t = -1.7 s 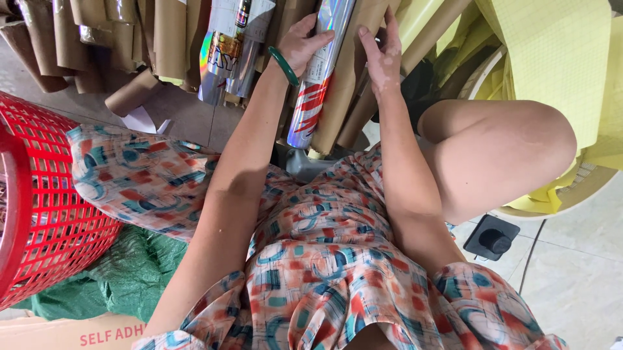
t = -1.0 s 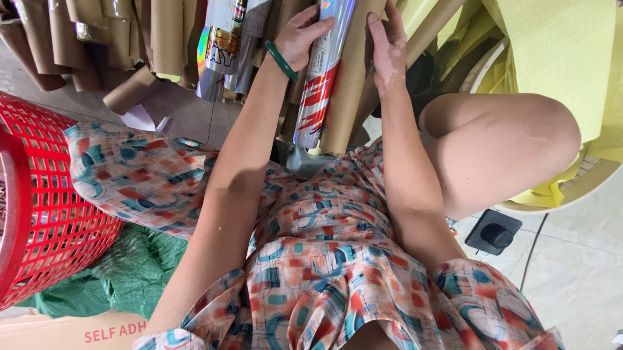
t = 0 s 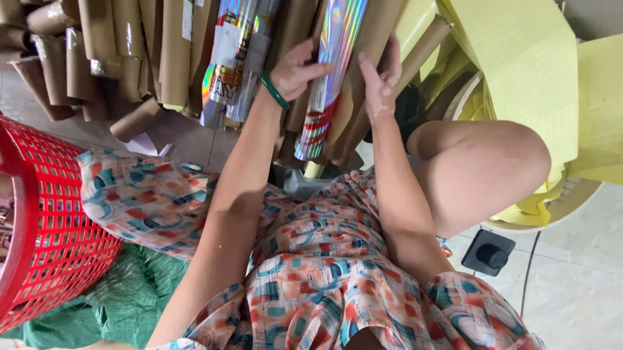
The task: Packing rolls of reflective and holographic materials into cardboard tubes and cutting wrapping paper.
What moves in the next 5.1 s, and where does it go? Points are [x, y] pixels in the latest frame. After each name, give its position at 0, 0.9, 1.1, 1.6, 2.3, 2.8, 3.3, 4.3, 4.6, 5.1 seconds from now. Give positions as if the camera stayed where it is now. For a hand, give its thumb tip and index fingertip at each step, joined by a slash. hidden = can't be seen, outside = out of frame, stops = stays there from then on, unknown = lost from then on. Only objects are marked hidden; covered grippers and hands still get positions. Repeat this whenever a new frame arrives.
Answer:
holographic roll with red print: [331, 63] [358, 19] [363, 11] [406, 13] [411, 22] [316, 42] [297, 50] [288, 54] [299, 48] [294, 47]
long brown cardboard tube: [364, 60] [409, 21] [423, 14] [457, 9] outside [359, 45] [332, 46] [330, 31] stops
white shipping label: [317, 92] hidden hidden hidden hidden [309, 78] [296, 85] [291, 78] [302, 92] [304, 95]
left hand: [330, 69]/[335, 39] [351, 57]/[337, 5] [355, 59]/[339, 8] [372, 71]/[360, 29] [370, 76]/[358, 34] [304, 38]/[314, 27] [288, 49]/[293, 40] [291, 37]/[291, 31] [311, 46]/[302, 33] [308, 40]/[305, 32]
right hand: [362, 55]/[386, 28] [367, 49]/[422, 14] [376, 48]/[432, 12] [389, 37]/[449, 5] [405, 41]/[430, 7] [372, 22]/[371, 22] [338, 49]/[356, 34] [300, 97]/[301, 89] [312, 68]/[319, 46] [312, 77]/[317, 63]

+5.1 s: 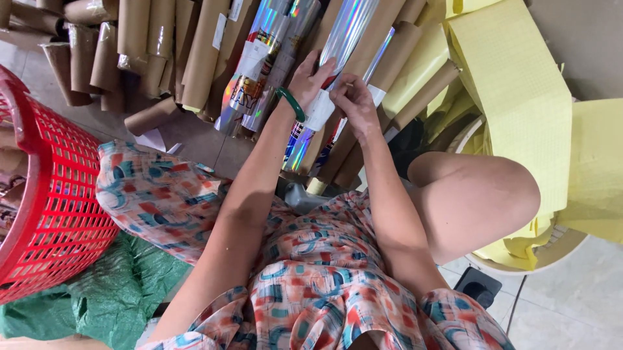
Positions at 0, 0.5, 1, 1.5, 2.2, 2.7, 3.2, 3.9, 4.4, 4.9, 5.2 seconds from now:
holographic roll with red print: [333, 66] [298, 66] [320, 53] stops
long brown cardboard tube: [366, 51] [366, 51] [366, 51] [366, 51] [366, 51] [366, 51] [366, 51] [366, 51] [366, 51] [366, 51] [352, 79]
white shipping label: [320, 110] [336, 77] [332, 76] [331, 75] [330, 76] [330, 75] [333, 81] [345, 66] [331, 74] [349, 95] [349, 95]
left hand: [332, 60]/[328, 52] [342, 68]/[326, 54] [341, 74]/[336, 56] [342, 75]/[337, 56] [340, 74]/[334, 56] [339, 74]/[335, 55] [353, 85]/[350, 77] [316, 54]/[317, 58] [332, 65]/[335, 65] [330, 106]/[331, 86] [337, 117]/[336, 85]
right hand: [332, 94]/[338, 82] [350, 86]/[353, 80] [351, 88]/[351, 90] [352, 91]/[350, 94] [351, 89]/[350, 90] [351, 90]/[349, 91] [360, 81]/[358, 81] [374, 79]/[379, 78] [381, 71]/[360, 69] [372, 90]/[366, 88] [366, 92]/[364, 88]

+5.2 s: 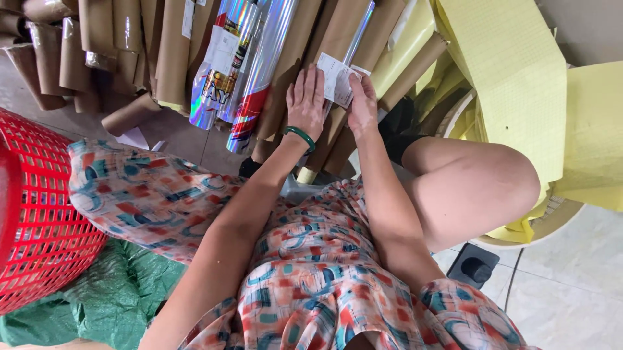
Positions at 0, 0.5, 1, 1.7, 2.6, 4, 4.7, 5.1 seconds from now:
holographic roll with red print: [265, 60] [265, 60] [265, 60] [293, 71] [265, 14] [277, 7] [278, 1] [297, 12]
long brown cardboard tube: [331, 63] [337, 79] [337, 79] [334, 46] stops
left hand: [324, 103]/[320, 70] [335, 106]/[324, 74] [289, 72]/[274, 51] [302, 42]/[301, 39] outside outside outside outside
right hand: [353, 75]/[350, 70] [349, 71]/[365, 53] [345, 65]/[368, 50] [305, 111]/[307, 102] [385, 62]/[391, 54] [311, 115]/[313, 94] [335, 86]/[326, 85] [342, 78]/[341, 76]

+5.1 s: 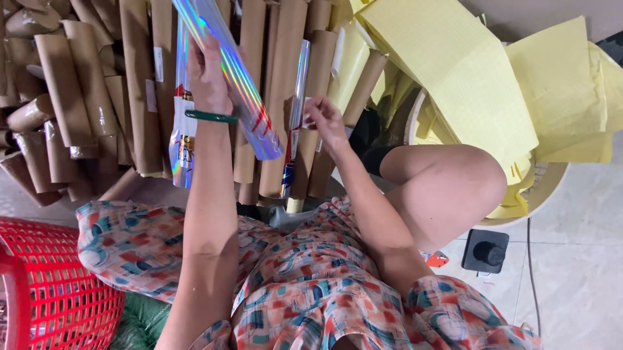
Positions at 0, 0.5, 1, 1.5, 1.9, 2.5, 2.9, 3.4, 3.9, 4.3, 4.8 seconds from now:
holographic roll with red print: [232, 70] [283, 70] [296, 82] [285, 85] [261, 93] [301, 97] [316, 90] [331, 95] [333, 97] [327, 99] [310, 87]
small yellow backing sheet: [349, 68] [340, 77] [343, 81] [228, 43] stops
left hand: [206, 36]/[210, 29] [282, 74]/[275, 59] [300, 79]/[298, 76] [288, 67]/[288, 61] [260, 85]/[266, 92] [302, 98]/[294, 95] [318, 96]/[311, 92] [331, 106]/[319, 106] [335, 105]/[324, 102] [333, 101]/[321, 100] [307, 99]/[298, 97]
right hand: [308, 106]/[307, 104] [342, 57]/[360, 33] [357, 55]/[362, 65] [329, 55]/[342, 31] [309, 93]/[310, 73] [326, 94]/[335, 77] [335, 95]/[352, 79] [350, 104]/[373, 93] [346, 105]/[368, 91] [345, 106]/[368, 93] [318, 103]/[340, 95]

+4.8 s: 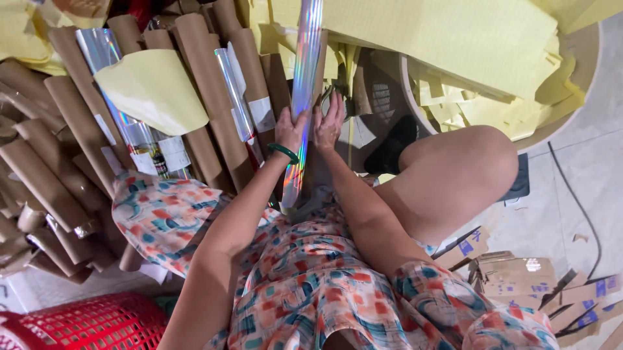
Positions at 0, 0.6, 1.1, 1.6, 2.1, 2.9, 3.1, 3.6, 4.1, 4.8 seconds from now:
holographic roll with red print: [303, 97] [276, 64] [291, 59] [286, 50] [295, 14] outside outside outside outside [296, 9]
brass-handled scissors: [331, 92] [306, 72] [316, 68] [327, 79] [329, 60] [330, 49] [331, 44] [334, 30] [334, 20] outside
long yellow grid paper: [438, 29] [438, 29] [438, 29] [438, 29] [438, 29] [438, 29] [438, 29] outside outside outside
left hand: [304, 111]/[296, 111] [286, 84]/[270, 84] [303, 85]/[277, 74] [297, 67]/[284, 66] [306, 20]/[299, 18] outside [349, 0]/outside outside outside [289, 2]/[286, 10]
right hand: [317, 107]/[334, 90] [294, 92]/[313, 74] [312, 88]/[316, 66] [314, 99]/[335, 81] [319, 57]/[335, 53] [322, 46]/[333, 37] [324, 45]/[335, 32] [322, 43]/[335, 29] [316, 32]/[337, 14] outside

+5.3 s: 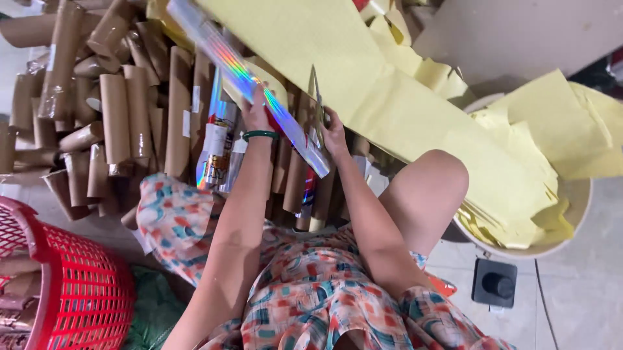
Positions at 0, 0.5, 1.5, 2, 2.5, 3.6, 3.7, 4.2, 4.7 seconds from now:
holographic roll with red print: [251, 89] [241, 51] [263, 92] [229, 104] [250, 111] [255, 111] [252, 109] [248, 112] [255, 100]
brass-handled scissors: [317, 112] [320, 121] [390, 97] [283, 157] [278, 144] [280, 104] [276, 106] [276, 110] [278, 99]
long yellow grid paper: [375, 92] [367, 76] [381, 61] [347, 70] [340, 72] [328, 74] [329, 73] [330, 69] [330, 75]
left hand: [259, 86]/[257, 82] [240, 37]/[237, 34] [271, 97]/[268, 92] [235, 107]/[230, 95] [256, 125]/[252, 116] [259, 121]/[257, 114] [258, 120]/[256, 113] [250, 104]/[252, 104] [264, 111]/[253, 115]
right hand: [317, 121]/[324, 106] [312, 131]/[317, 121] [372, 101]/[394, 96] [281, 156]/[278, 162] [268, 143]/[271, 150] [269, 98]/[277, 114] [266, 98]/[271, 111] [272, 117]/[280, 114] [277, 90]/[275, 114]

